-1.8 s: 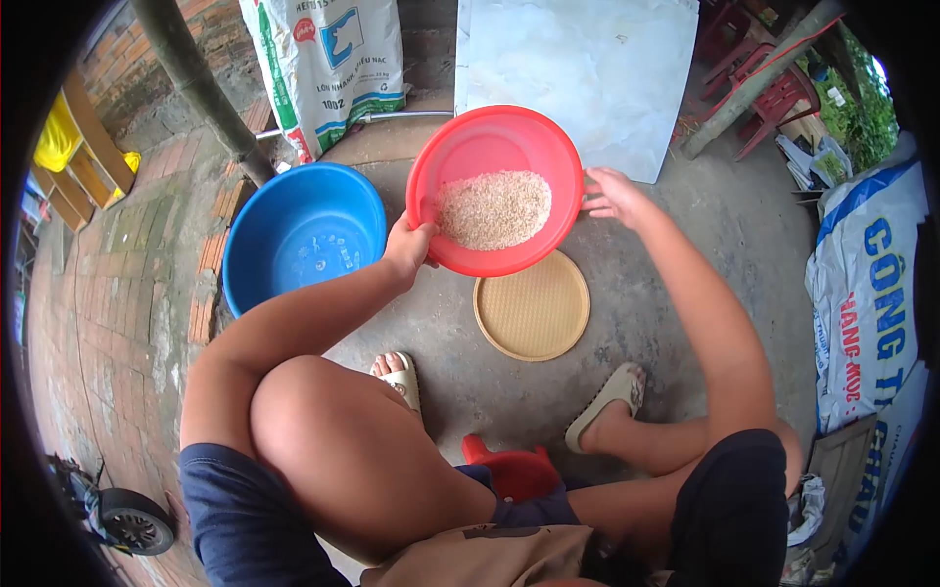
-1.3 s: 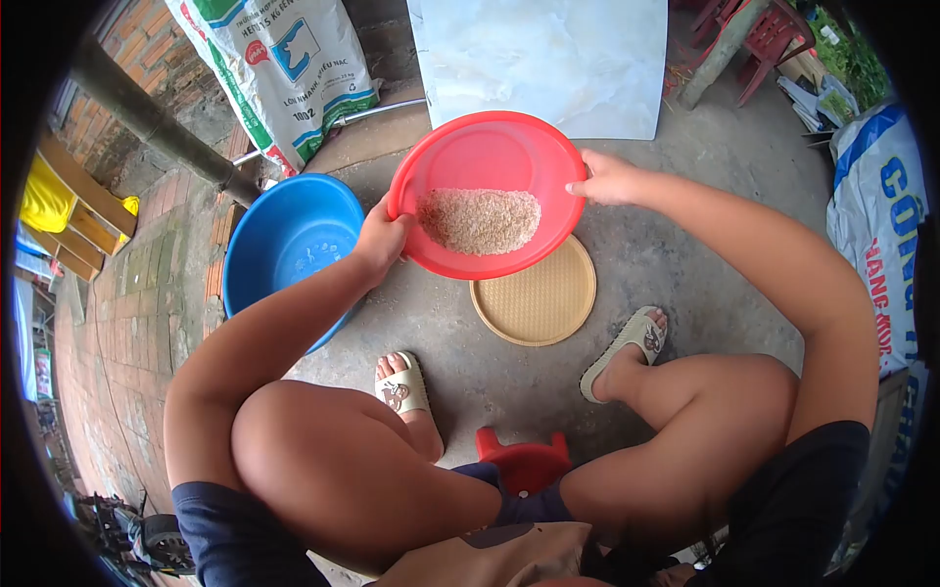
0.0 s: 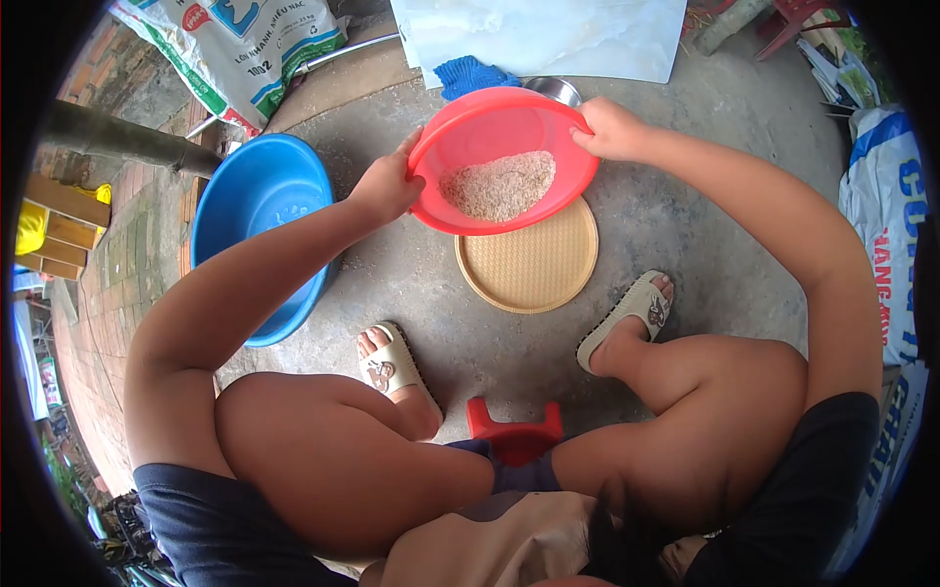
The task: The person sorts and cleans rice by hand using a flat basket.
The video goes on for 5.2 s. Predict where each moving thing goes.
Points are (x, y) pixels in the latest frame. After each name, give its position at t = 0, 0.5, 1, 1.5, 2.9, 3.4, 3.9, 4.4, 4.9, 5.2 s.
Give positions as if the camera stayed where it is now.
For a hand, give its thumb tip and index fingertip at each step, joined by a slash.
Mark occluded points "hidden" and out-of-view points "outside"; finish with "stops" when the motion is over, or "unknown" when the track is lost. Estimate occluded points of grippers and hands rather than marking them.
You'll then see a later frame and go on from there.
red plastic basin: (502, 161) (515, 163) (522, 160) (520, 155) (517, 152) (516, 153) (514, 151) (515, 152) (492, 145) (427, 122)
left hand: (415, 182)/(419, 131) (431, 184)/(433, 129) (437, 179)/(443, 115) (432, 171)/(444, 109) (433, 168)/(439, 108) (431, 167)/(438, 111) (431, 167)/(437, 112) (431, 168)/(437, 114) (415, 152)/(417, 127) (385, 162)/(393, 166)
right hand: (575, 135)/(577, 134) (587, 139)/(592, 141) (601, 145)/(600, 142) (598, 141)/(597, 136) (594, 135)/(598, 133) (592, 136)/(599, 136) (591, 136)/(599, 134) (591, 136)/(598, 133) (579, 138)/(586, 121) (612, 239)/(602, 214)

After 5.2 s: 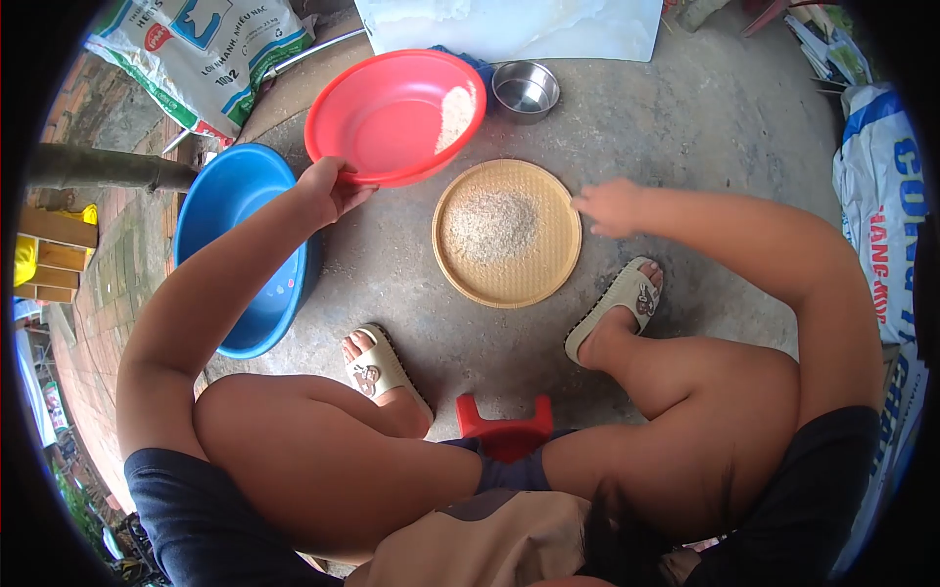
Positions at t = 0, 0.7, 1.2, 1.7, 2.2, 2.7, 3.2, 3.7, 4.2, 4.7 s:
red plastic basin: (395, 119) (370, 166) stops
round flat woven basket: (507, 233) (507, 227) (507, 225) (507, 227) (513, 235) (504, 227) (471, 64) (352, 122) (401, 77) (391, 95)
left hand: (351, 166)/(361, 168) (371, 189)/(390, 214) (448, 220)/(440, 233) (441, 222)/(439, 225) (442, 229)/(440, 218) (403, 211)/(403, 194) (116, 121)/(161, 100) unknown
right hand: (594, 229)/(582, 203) (584, 241)/(579, 216) (581, 242)/(584, 219) (579, 226)/(575, 212) (588, 226)/(584, 212) (591, 189)/(598, 193) outside/(678, 7) outside/(595, 16) outside outside

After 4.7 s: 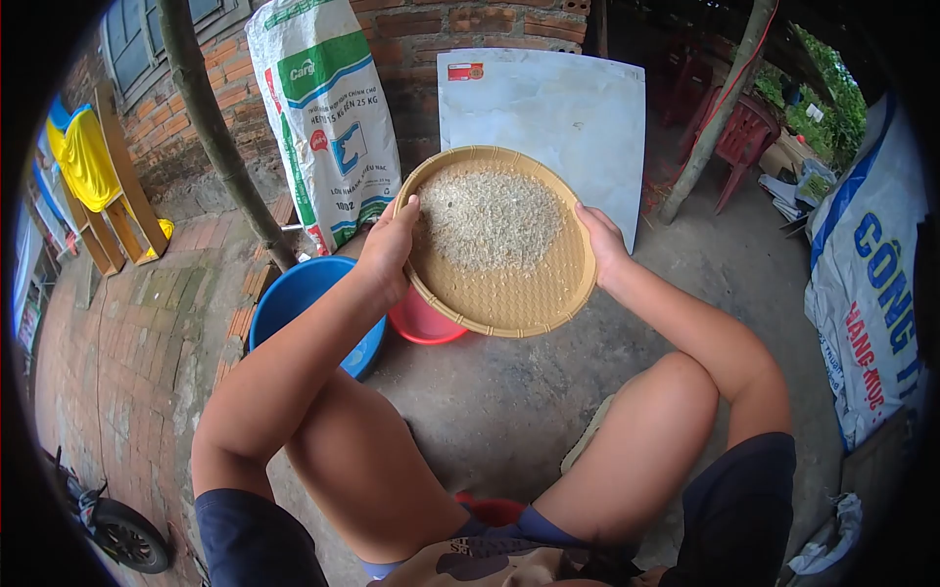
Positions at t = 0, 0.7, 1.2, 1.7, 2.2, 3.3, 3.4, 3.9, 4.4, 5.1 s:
round flat woven basket: (495, 241) (507, 247) (485, 253) (475, 252) (494, 237) (503, 271) (501, 278) (494, 264) (494, 265) (497, 249)
left hand: (415, 199)/(422, 192) (418, 228)/(424, 240) (405, 205)/(413, 207) (406, 201)/(414, 197) (414, 208)/(416, 200) (424, 235)/(430, 241) (420, 244)/(428, 250) (412, 244)/(420, 245) (410, 238)/(417, 232) (422, 221)/(426, 199)
right hand: (578, 205)/(568, 211) (593, 185)/(576, 191) (569, 229)/(550, 237) (562, 236)/(548, 239) (588, 203)/(573, 204) (582, 255)/(564, 259) (579, 262)/(563, 267) (588, 226)/(579, 225) (584, 231)/(571, 230) (596, 229)/(571, 231)

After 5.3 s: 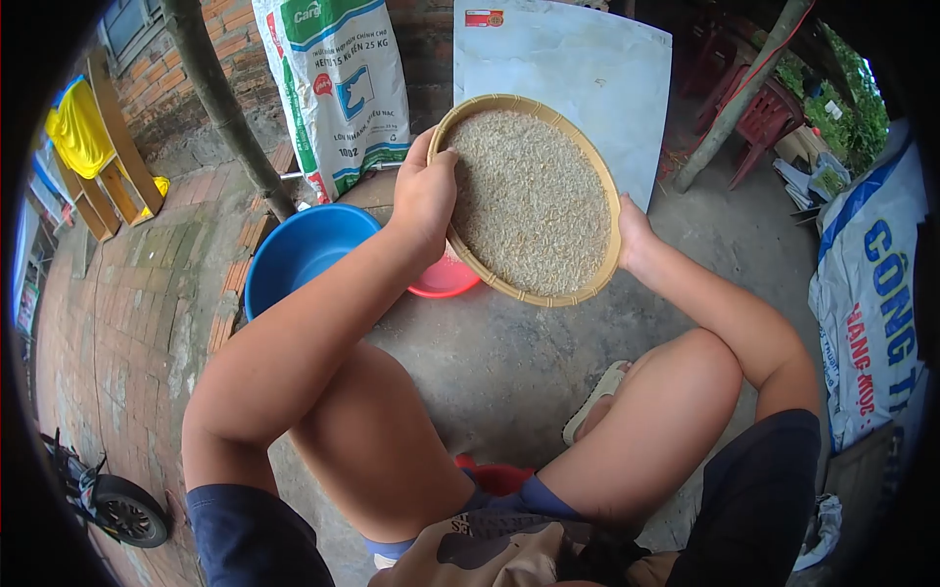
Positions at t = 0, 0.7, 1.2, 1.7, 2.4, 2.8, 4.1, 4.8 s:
round flat woven basket: (524, 200) (546, 172) (621, 157) (573, 145) (595, 149) (546, 167) (561, 181) (505, 178)
left hand: (451, 151)/(455, 128) (455, 149)/(464, 158) (524, 116)/(532, 113) (490, 108)/(497, 108) (496, 101)/(511, 104) (443, 119)/(462, 110) (466, 135)/(474, 126) (412, 135)/(424, 129)
right hand: (614, 197)/(580, 199) (655, 145)/(619, 134) (629, 415)/(632, 404) (586, 497)/(594, 482) (723, 163)/(683, 150) (641, 201)/(637, 180) (646, 216)/(642, 196) (597, 216)/(611, 195)

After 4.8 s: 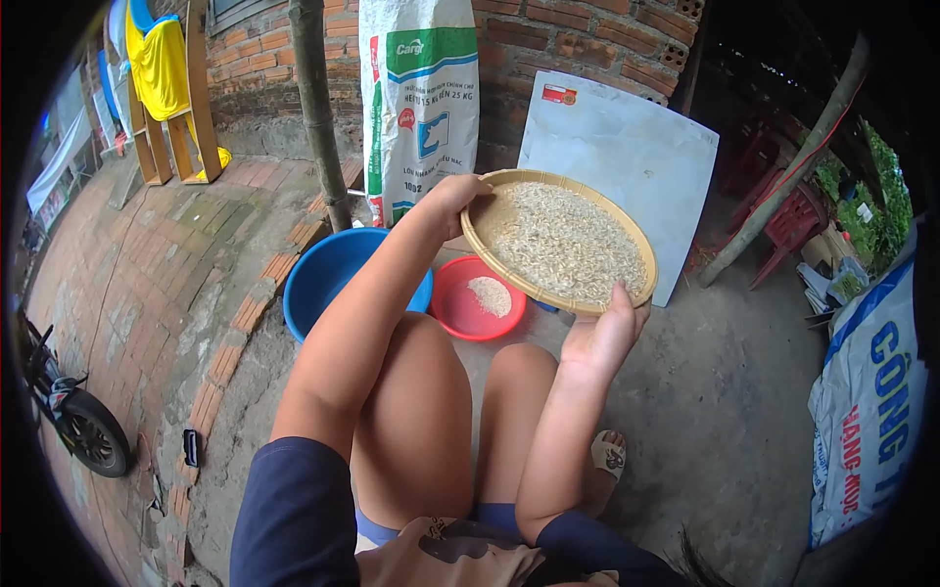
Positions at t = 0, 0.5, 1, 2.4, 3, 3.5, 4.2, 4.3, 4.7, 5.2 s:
round flat woven basket: (560, 242) (544, 236) (600, 265) (623, 274) (626, 287) (629, 228) (613, 239) (614, 239) (620, 232) (607, 226)
left hand: (493, 189)/(501, 187) (466, 187)/(473, 186) (520, 215)/(511, 220) (558, 217)/(554, 224) (562, 235)/(564, 251) (545, 196)/(552, 201) (539, 196)/(540, 197) (542, 195)/(544, 195) (548, 184)/(552, 189) (542, 180)/(543, 182)
right hand: (625, 285)/(639, 271) (623, 276)/(632, 259) (697, 287)/(702, 271) (701, 304)/(706, 292) (710, 313)/(705, 296) (708, 226)/(709, 216) (687, 252)/(689, 240) (688, 259)/(690, 246) (691, 261)/(691, 247) (673, 264)/(669, 253)

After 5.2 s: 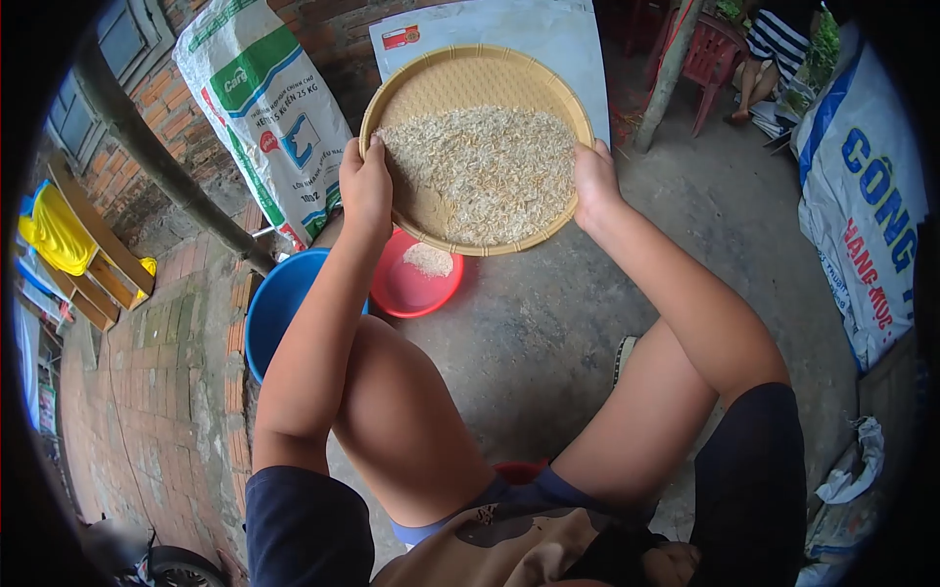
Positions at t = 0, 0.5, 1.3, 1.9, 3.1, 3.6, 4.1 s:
round flat woven basket: (476, 150) (476, 153) (471, 152) (471, 136) (467, 159) (497, 177) (520, 188)
left hand: (378, 142)/(386, 141) (379, 138)/(389, 143) (377, 138)/(385, 143) (376, 135)/(385, 133) (381, 163)/(393, 164) (407, 165)/(420, 165) (427, 161)/(446, 165)
right hand: (574, 153)/(566, 143) (565, 151)/(546, 149) (563, 135)/(536, 139) (560, 132)/(541, 134) (477, 185)/(478, 171) (492, 214)/(481, 193) (523, 181)/(519, 165)

